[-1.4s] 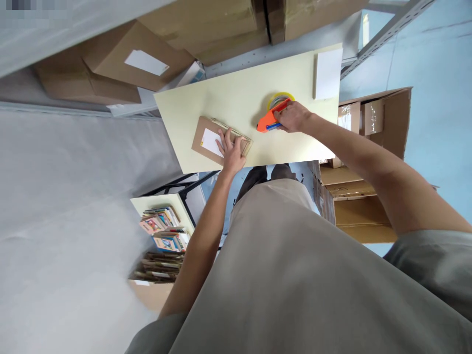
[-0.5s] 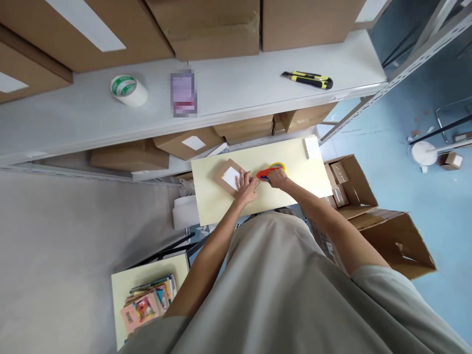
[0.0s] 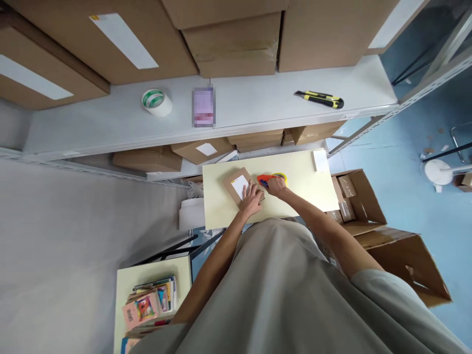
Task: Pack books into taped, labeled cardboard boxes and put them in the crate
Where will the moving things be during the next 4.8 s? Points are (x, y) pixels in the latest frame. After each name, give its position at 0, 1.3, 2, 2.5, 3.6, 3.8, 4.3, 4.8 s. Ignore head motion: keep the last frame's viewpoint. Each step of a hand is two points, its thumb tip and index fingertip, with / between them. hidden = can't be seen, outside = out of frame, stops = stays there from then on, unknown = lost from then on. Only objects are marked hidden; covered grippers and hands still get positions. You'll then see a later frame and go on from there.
small brown cardboard box: (243, 189) (243, 188) (244, 190) (262, 181) (288, 175) (289, 171) (287, 176) (287, 176)
orange and blue tape dispenser: (271, 181) (263, 101) stops
left hand: (256, 205)/(262, 196) (252, 197)/(253, 198) (247, 181)/(248, 179) (248, 167)/(247, 171) (277, 188)/(271, 186) (276, 190)/(271, 184) (273, 182)/(271, 176) (291, 179)/(290, 175)
right hand: (265, 187)/(269, 186) (275, 199)/(271, 198) (267, 198)/(262, 197) (286, 186)/(280, 185) unknown

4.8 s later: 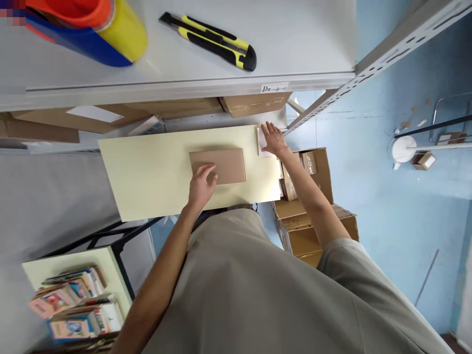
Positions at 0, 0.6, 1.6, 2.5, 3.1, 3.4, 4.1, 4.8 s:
white adhesive label with yellow corner: (264, 142) (264, 142) hidden (264, 122) (272, 113) (279, 113) (224, 172) (145, 202)
left hand: (215, 175)/(218, 166) (218, 174)/(220, 166) (266, 155)/(262, 135) (260, 151)/(259, 133) (268, 154)/(265, 135) (265, 150)/(265, 136) (206, 198)/(211, 196) (133, 225)/(144, 222)

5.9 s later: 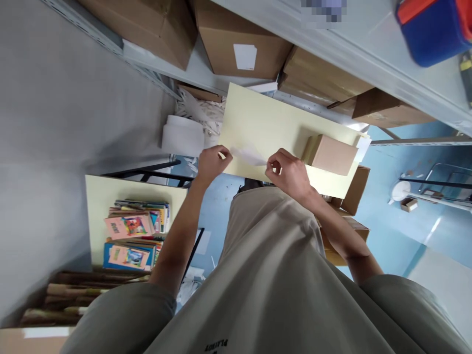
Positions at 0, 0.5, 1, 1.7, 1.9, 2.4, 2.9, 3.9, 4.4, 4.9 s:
white adhesive label with yellow corner: (252, 157) (269, 167) (280, 165) (327, 162) (344, 163) (363, 165) (367, 170) (356, 170) (348, 168) (341, 164)
label backing paper: (235, 153) (137, 87) hidden hidden hidden hidden hidden hidden hidden hidden
left hand: (228, 156)/(229, 156) (156, 92)/(158, 96) (226, 114)/(224, 120) (328, 155)/(314, 156) (349, 159)/(331, 160) (362, 165)/(347, 166) (368, 169)/(349, 171) (354, 169)/(340, 171) (348, 171)/(334, 165) (339, 164)/(329, 155)
right hand: (271, 167)/(267, 169) (277, 170)/(278, 173) (289, 172)/(289, 175) (331, 169)/(330, 171) (346, 168)/(346, 171) (363, 171)/(364, 174) (366, 176)/(366, 179) (355, 176)/(355, 179) (348, 175)/(348, 178) (343, 172)/(340, 174)

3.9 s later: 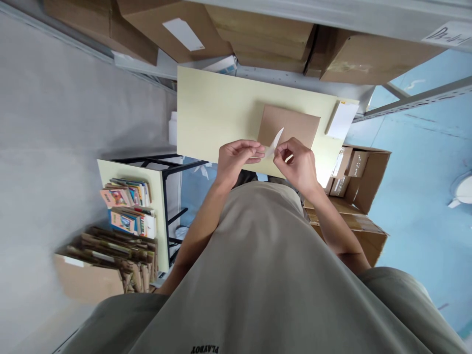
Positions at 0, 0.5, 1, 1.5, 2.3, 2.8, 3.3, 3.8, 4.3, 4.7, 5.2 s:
white adhesive label with yellow corner: (274, 144) (259, 142) (252, 137) (259, 135) (272, 140) (269, 140) (270, 142) (282, 137) (284, 131) stops
left hand: (261, 141)/(257, 146) (250, 145)/(248, 139) (238, 135)/(243, 127) (247, 146)/(251, 118) (255, 136)/(252, 137) (247, 130)/(248, 137) (254, 134)/(252, 142) (269, 128)/(264, 135) (268, 127)/(268, 130) stops
right hand: (275, 153)/(277, 157) (262, 151)/(262, 155) (255, 147)/(255, 150) (261, 146)/(258, 149) (250, 155)/(251, 155) (289, 149)/(289, 152) (287, 156)/(286, 160) (298, 139)/(300, 147) (303, 137)/(300, 139) (303, 137)/(299, 139) (298, 151)/(295, 143)

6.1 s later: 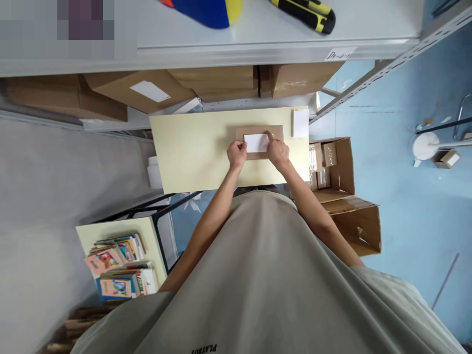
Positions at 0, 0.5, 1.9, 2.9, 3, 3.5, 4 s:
small brown cardboard box: (260, 142) (260, 142) (260, 142) (260, 142) (260, 142) (260, 142) (270, 145)
white adhesive label with yellow corner: (257, 143) (260, 143) (260, 143) (259, 146) (259, 147) (257, 147) (272, 136)
left hand: (245, 143)/(246, 146) (246, 142)/(246, 146) (245, 145)/(247, 147) (246, 140)/(243, 145) (249, 147)/(244, 144) (236, 156)/(230, 153) (248, 148)/(245, 148)
right hand: (271, 146)/(270, 131) (266, 155)/(266, 137) (253, 150)/(249, 134) (267, 159)/(259, 142) (267, 158)/(259, 141) (284, 165)/(289, 154) (295, 160)/(293, 152)

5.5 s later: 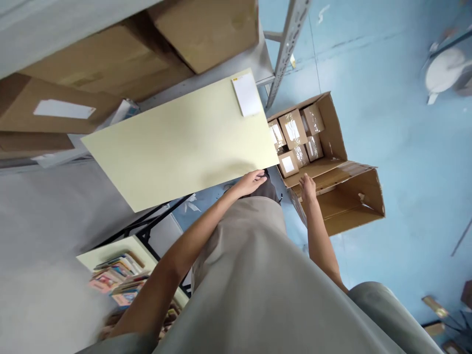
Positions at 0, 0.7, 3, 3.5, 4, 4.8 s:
bunch of colorful books with blue and peach covers: (131, 292) (131, 292) (133, 295) (130, 295) (129, 293) (86, 338)
orange book: hidden hidden (138, 306) (137, 305) (137, 302) (111, 343)
left hand: (268, 179)/(267, 175) (75, 280)/(90, 261) (135, 300)/(142, 294) (137, 298)/(144, 294) (135, 305)/(143, 295) (112, 348)/(119, 341)
right hand: (305, 170)/(301, 175) (84, 246)/(108, 227) (135, 288)/(138, 283) unknown

